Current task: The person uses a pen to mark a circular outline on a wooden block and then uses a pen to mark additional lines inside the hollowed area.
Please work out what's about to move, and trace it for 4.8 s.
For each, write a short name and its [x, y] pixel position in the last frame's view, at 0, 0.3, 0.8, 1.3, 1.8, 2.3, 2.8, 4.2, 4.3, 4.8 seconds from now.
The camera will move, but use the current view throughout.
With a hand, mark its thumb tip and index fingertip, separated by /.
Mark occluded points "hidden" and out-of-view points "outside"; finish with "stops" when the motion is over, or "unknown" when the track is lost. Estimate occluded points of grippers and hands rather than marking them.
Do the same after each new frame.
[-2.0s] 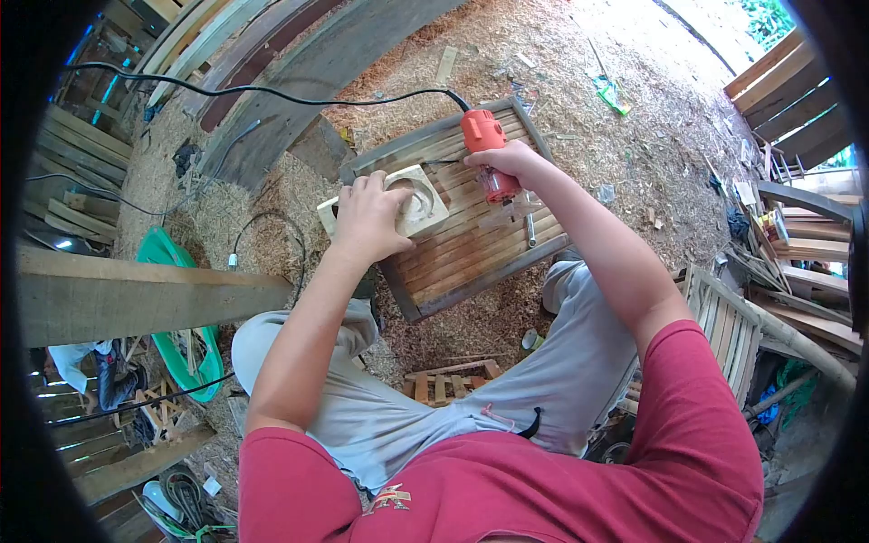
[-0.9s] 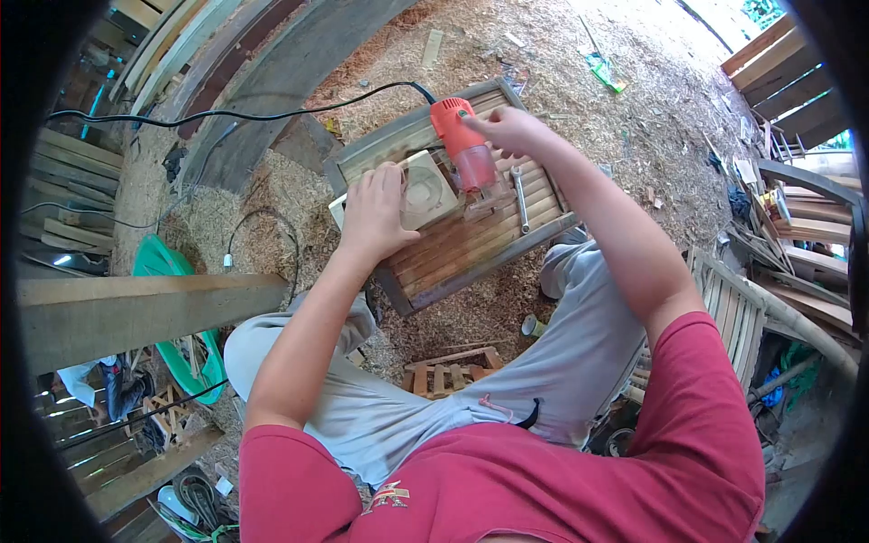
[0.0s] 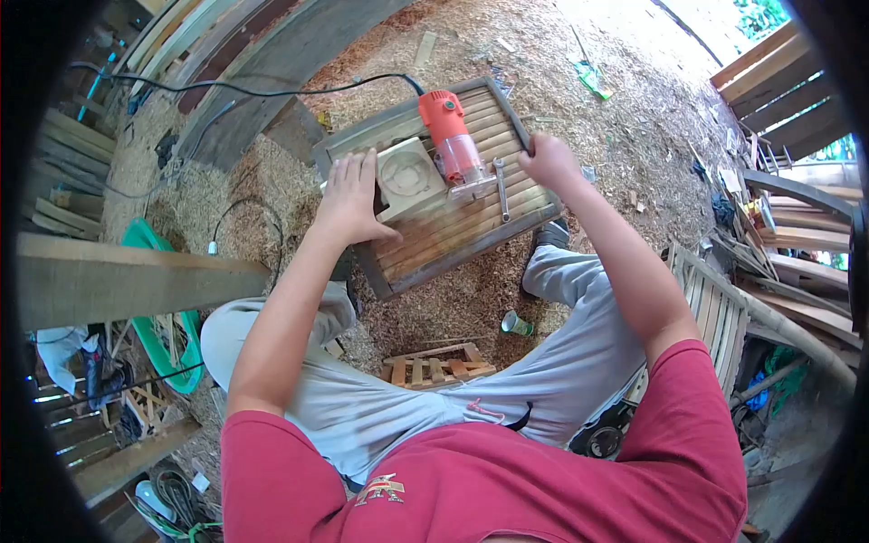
hollowed wooden block: [387, 182] [385, 194] [378, 244] [400, 250] stops
black pen: [528, 144] [524, 133] [458, 224] [466, 228] [464, 232] [462, 232] [457, 231] [459, 247] stops
left hand: [389, 223]/[371, 147] [391, 239]/[364, 167] [377, 284]/[364, 210] [399, 289]/[393, 214] [419, 285]/[390, 215] stops
right hand: [522, 156]/[533, 154] [492, 144]/[503, 143] [435, 234]/[434, 225] [445, 233]/[447, 229] [443, 232]/[448, 226] [440, 229]/[446, 226] [436, 230]/[442, 225] [431, 239]/[443, 244] stops

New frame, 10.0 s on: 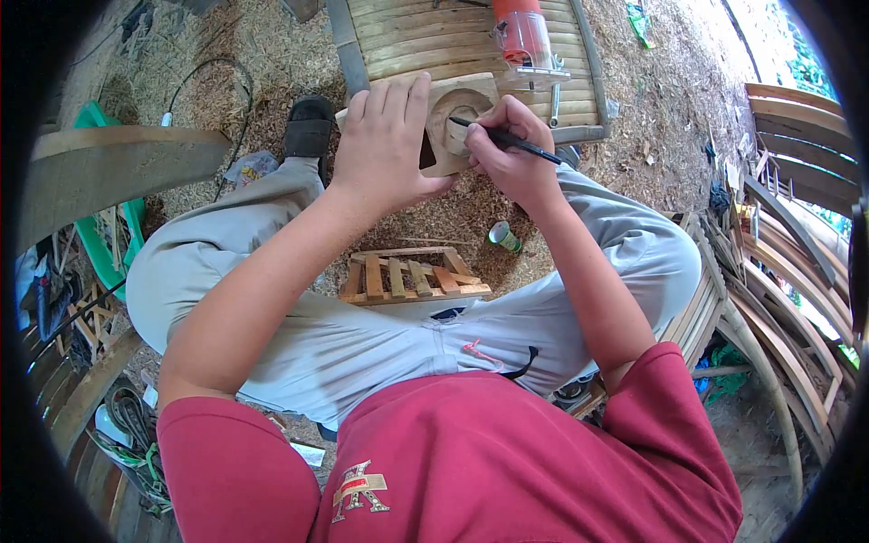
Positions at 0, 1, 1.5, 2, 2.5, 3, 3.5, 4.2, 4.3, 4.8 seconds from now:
black pen: [506, 138] [507, 139] [507, 138] [508, 140] [509, 138] [529, 122] [514, 143] [499, 147] stops
left hand: [447, 169]/[429, 74] [447, 171]/[428, 75] [448, 172]/[429, 75] [446, 172]/[428, 76] [445, 173]/[429, 75] [441, 171]/[430, 76] [392, 174]/[449, 85] stops
right hand: [469, 129]/[484, 134] [469, 129]/[484, 136] [470, 131]/[484, 132] [469, 130]/[482, 132] [471, 132]/[484, 133] [495, 110]/[501, 115] [472, 138]/[481, 132] [459, 145]/[472, 143] stops

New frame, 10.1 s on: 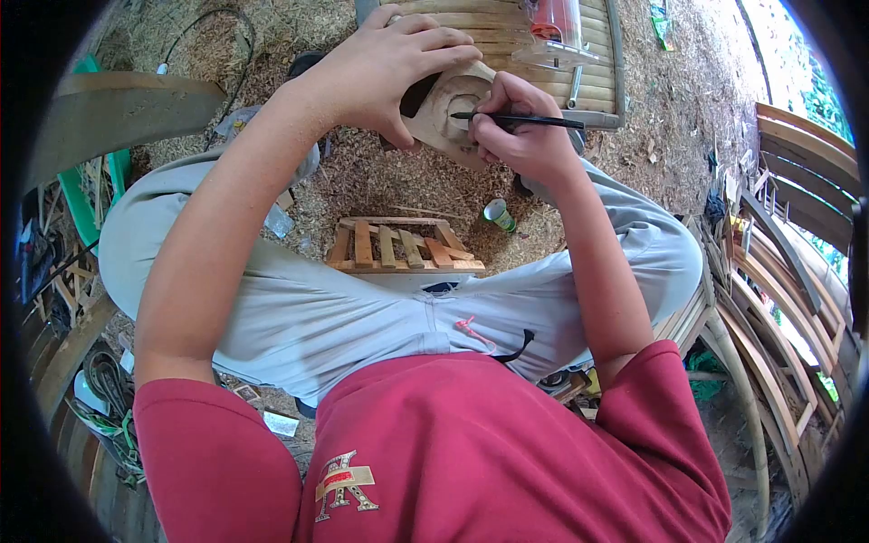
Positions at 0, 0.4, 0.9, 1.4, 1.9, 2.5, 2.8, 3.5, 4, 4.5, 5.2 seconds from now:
hollowed wooden block: [434, 95] [434, 94] [447, 89] [457, 87] [472, 91] stops
black pen: [519, 119] [534, 110] [593, 106] [589, 104] [539, 127] [523, 129] stops
left hand: [399, 129]/[483, 50] [397, 129]/[480, 50] [393, 115]/[488, 34] [443, 125]/[407, 5] [445, 57]/[477, 3] stops
right hand: [474, 120]/[491, 118] [490, 106]/[505, 108] [564, 89]/[570, 93] [554, 85]/[562, 91] [493, 116]/[506, 116] [478, 121]/[497, 123] stops

